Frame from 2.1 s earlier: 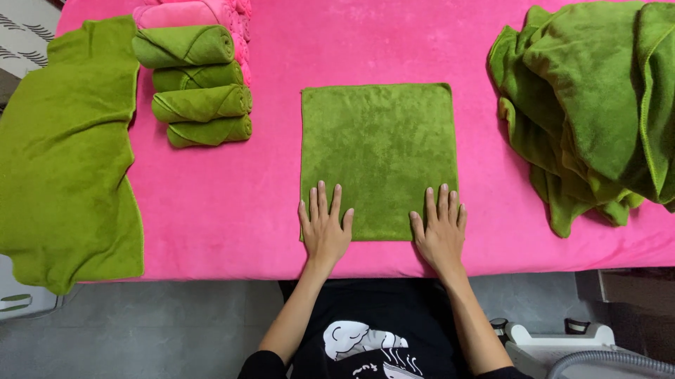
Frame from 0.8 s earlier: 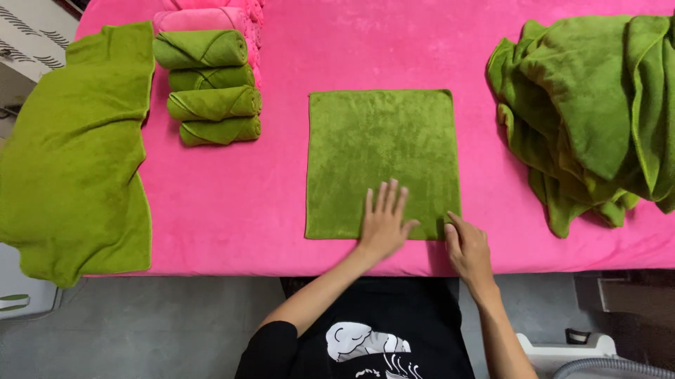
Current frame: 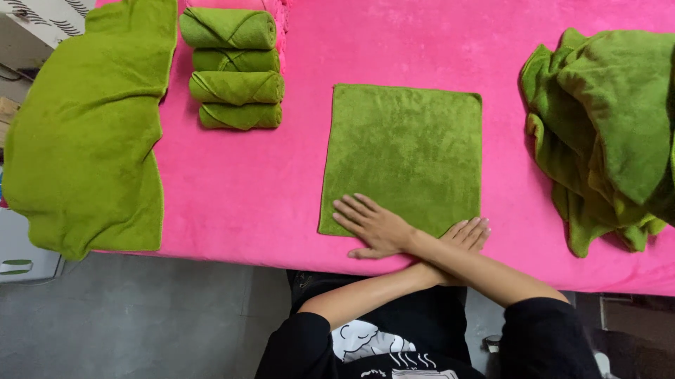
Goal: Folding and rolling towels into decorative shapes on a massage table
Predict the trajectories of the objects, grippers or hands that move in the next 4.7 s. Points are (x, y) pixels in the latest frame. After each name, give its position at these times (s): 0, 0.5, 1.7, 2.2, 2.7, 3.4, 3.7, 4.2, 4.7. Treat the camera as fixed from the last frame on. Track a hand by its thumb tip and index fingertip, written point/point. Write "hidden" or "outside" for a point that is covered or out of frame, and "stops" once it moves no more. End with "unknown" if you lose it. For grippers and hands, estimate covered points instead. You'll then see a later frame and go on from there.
left hand: (484, 251)/(495, 230) (453, 255)/(453, 217) (450, 205)/(453, 175) (385, 166)/(381, 143) (383, 176)/(378, 151) (369, 142)/(364, 120) (383, 136)/(379, 113) (364, 95)/(363, 80) (356, 95)/(347, 87)
right hand: (346, 258)/(330, 215) (340, 236)/(330, 189) (475, 210)/(480, 198) (405, 162)/(413, 144) (419, 186)/(426, 167) (432, 150)/(442, 132) (412, 143)/(419, 123) (444, 97)/(452, 85) (427, 113)/(436, 93)

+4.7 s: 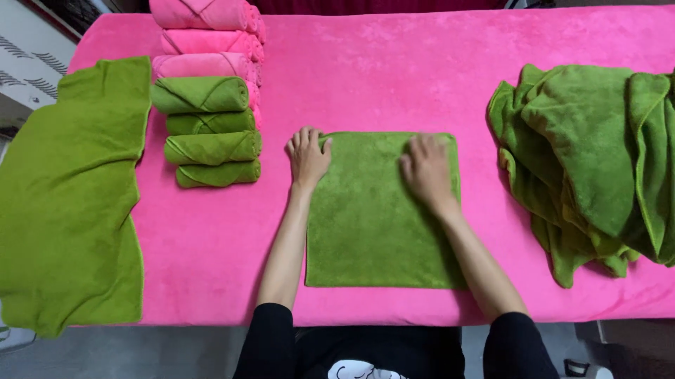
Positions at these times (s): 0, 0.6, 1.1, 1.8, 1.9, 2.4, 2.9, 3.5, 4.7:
left hand: (331, 142)/(321, 135) (331, 141)/(323, 136) (336, 138)/(331, 138) (329, 135)/(324, 137) (329, 134)/(325, 136) (343, 136)/(337, 137) (350, 141)/(346, 142) (357, 144)/(351, 144) (381, 185)/(391, 179)
right hand: (402, 156)/(408, 137) (362, 132)/(372, 115) (363, 99)/(371, 87) (349, 165)/(346, 162) (348, 167)/(345, 164) (354, 166)/(350, 167) (306, 228)/(301, 230) (337, 196)/(330, 199) (408, 137)/(404, 134)

